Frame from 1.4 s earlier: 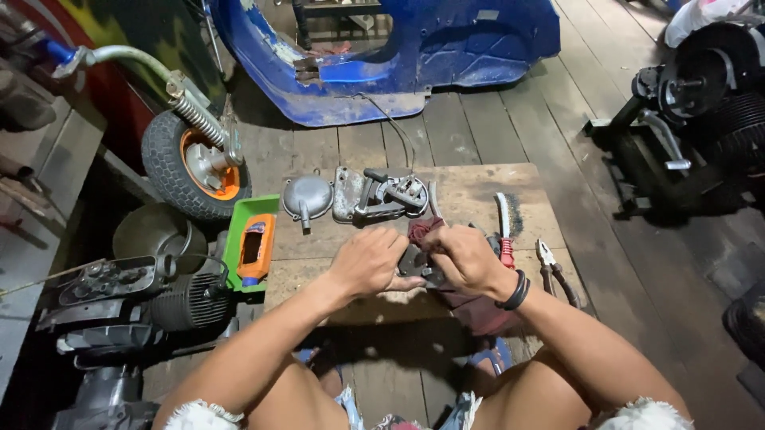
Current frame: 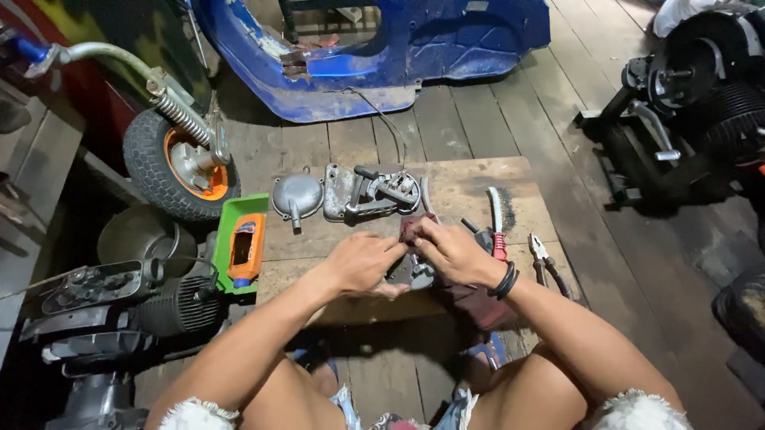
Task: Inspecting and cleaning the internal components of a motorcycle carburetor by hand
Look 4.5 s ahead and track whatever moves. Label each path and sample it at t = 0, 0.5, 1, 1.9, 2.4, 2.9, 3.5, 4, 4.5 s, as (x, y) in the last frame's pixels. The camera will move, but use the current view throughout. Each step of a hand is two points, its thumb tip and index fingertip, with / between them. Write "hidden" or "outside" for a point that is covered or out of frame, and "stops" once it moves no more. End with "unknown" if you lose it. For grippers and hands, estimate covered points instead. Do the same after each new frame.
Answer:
grey metal carburetor assembly: (411, 269) (409, 263) (409, 260) (410, 255) (407, 251) (410, 247) stops
left hand: (404, 289)/(398, 251) (405, 282)/(395, 248) (404, 276)/(399, 236) (408, 270)/(399, 229) (408, 263)/(394, 225) (410, 262)/(406, 219) (405, 274)/(408, 229) (409, 272)/(404, 225) (412, 266)/(404, 223)
right hand: (417, 240)/(414, 239) (416, 242)/(423, 240) (417, 242)/(424, 242) (428, 229)/(416, 223) (423, 237)/(414, 228) (425, 234)/(415, 223) (430, 231)/(418, 225) (429, 230)/(418, 226) (431, 225)/(420, 220)

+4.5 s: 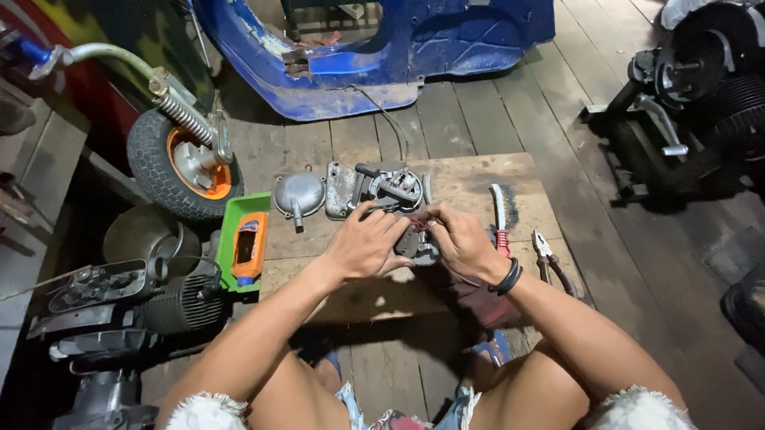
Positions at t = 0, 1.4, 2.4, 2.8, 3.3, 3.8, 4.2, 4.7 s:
grey metal carburetor assembly: (415, 244) (422, 260) (414, 253) (417, 253) (415, 256) (411, 248) (408, 248) (410, 236)
left hand: (414, 262)/(406, 219) (413, 281)/(416, 234) (418, 272)/(410, 221) (409, 268)/(413, 226) (406, 269)/(410, 232) (403, 261)/(403, 231) (395, 262)/(404, 231) (403, 256)/(395, 215)
right hand: (432, 221)/(421, 216) (433, 232)/(423, 234) (428, 235)/(418, 238) (433, 227)/(419, 228) (427, 236)/(422, 241) (422, 238)/(419, 238) (418, 230)/(411, 228) (427, 214)/(412, 212)

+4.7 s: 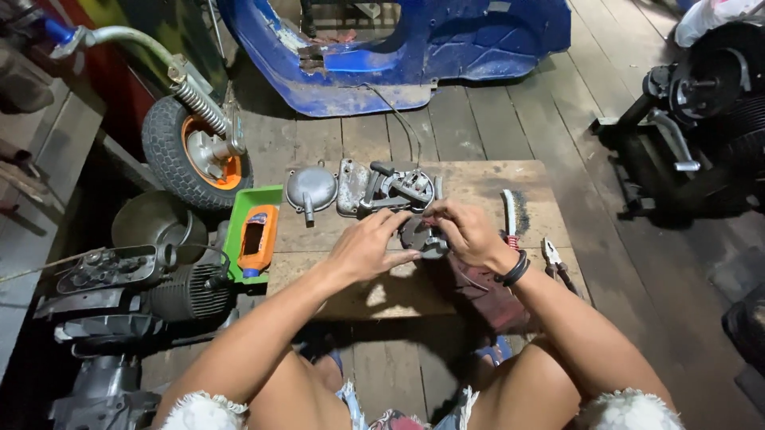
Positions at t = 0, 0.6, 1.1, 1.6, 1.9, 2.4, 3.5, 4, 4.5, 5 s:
grey metal carburetor assembly: (422, 236) (427, 253) (420, 203) (409, 175) (405, 178) (378, 172) (414, 174) (416, 174) (410, 188) (410, 174)
left hand: (413, 256)/(408, 214) (410, 272)/(422, 235) (423, 226)/(413, 176) (420, 192)/(395, 154) (416, 196)/(397, 151) (360, 152)/(352, 131) (414, 187)/(400, 157) (412, 183)/(401, 160) (387, 162)/(399, 164) (413, 180)/(394, 154)
right hand: (440, 215)/(426, 212) (439, 222)/(427, 219) (456, 184)/(444, 178) (439, 153)/(423, 154) (436, 161)/(422, 155) (402, 188)/(401, 158) (437, 163)/(419, 154) (444, 168)/(422, 153) (440, 173)/(415, 159) (435, 163)/(413, 157)

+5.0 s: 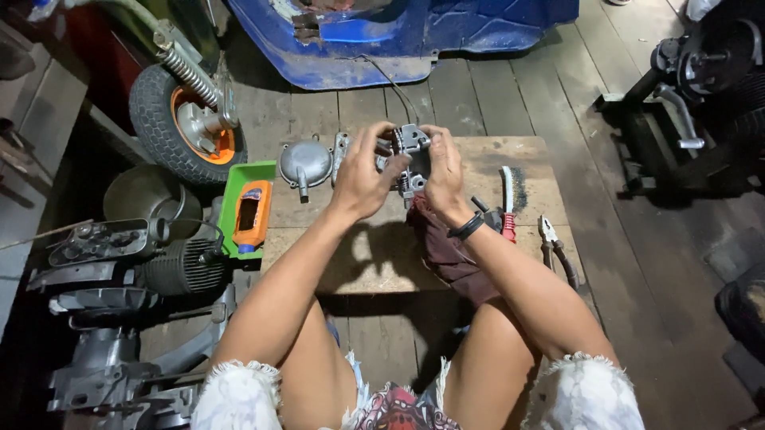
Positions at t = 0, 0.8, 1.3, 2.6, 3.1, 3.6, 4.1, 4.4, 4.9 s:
grey metal carburetor assembly: (409, 149) (404, 146) (413, 159) (405, 157) (406, 163) (401, 160) (387, 155) stops
left hand: (412, 154)/(393, 128) (409, 151)/(397, 119) (406, 160)/(400, 125) (409, 162)/(394, 133) (407, 166)/(394, 135) (406, 161)/(389, 130) (395, 153)/(379, 134) (400, 162)/(385, 139) (394, 155)/(376, 135)
right hand: (435, 138)/(413, 132) (414, 145)/(412, 131) (433, 134)/(415, 132) (417, 154)/(407, 145) (426, 135)/(409, 143) (420, 157)/(404, 137) (412, 155)/(411, 131) (414, 157)/(414, 140) (425, 141)/(426, 145)

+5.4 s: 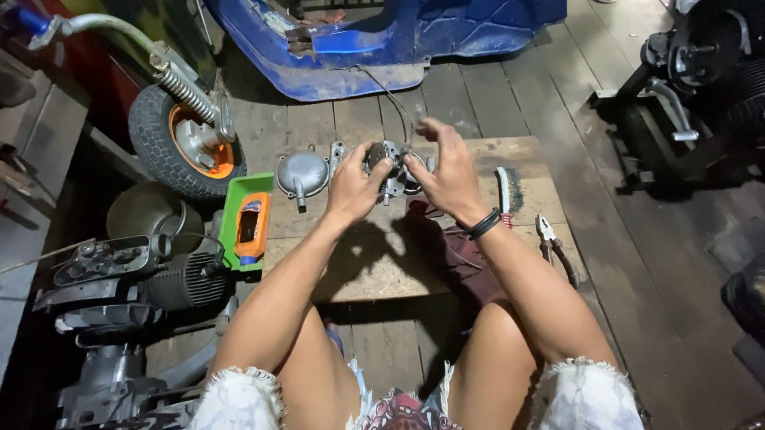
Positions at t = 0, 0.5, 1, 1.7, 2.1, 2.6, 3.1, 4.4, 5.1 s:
right hand: (407, 158)/(419, 125) (403, 166)/(405, 138) (407, 154)/(411, 146) (406, 172)/(403, 140) (412, 165)/(403, 143) (412, 159)/(405, 144) (410, 159)/(407, 144) (410, 165)/(423, 106) (400, 165)/(400, 159)

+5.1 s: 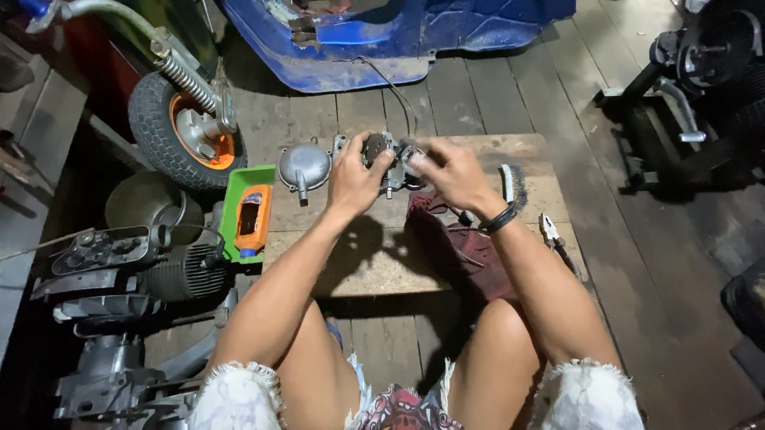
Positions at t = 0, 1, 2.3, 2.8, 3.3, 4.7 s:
grey metal carburetor assembly: (386, 159) (391, 162) (394, 166) (394, 164) (395, 168) (400, 184)
left hand: (392, 155)/(373, 137) (398, 161)/(381, 139) (401, 166)/(386, 140) (400, 163)/(384, 141) (405, 167)/(389, 143) (390, 156)/(399, 181)
right hand: (407, 161)/(407, 155) (433, 133)/(423, 134) (435, 129)/(426, 125) (422, 149)/(416, 128) (424, 138)/(425, 166) (424, 161)/(414, 156)

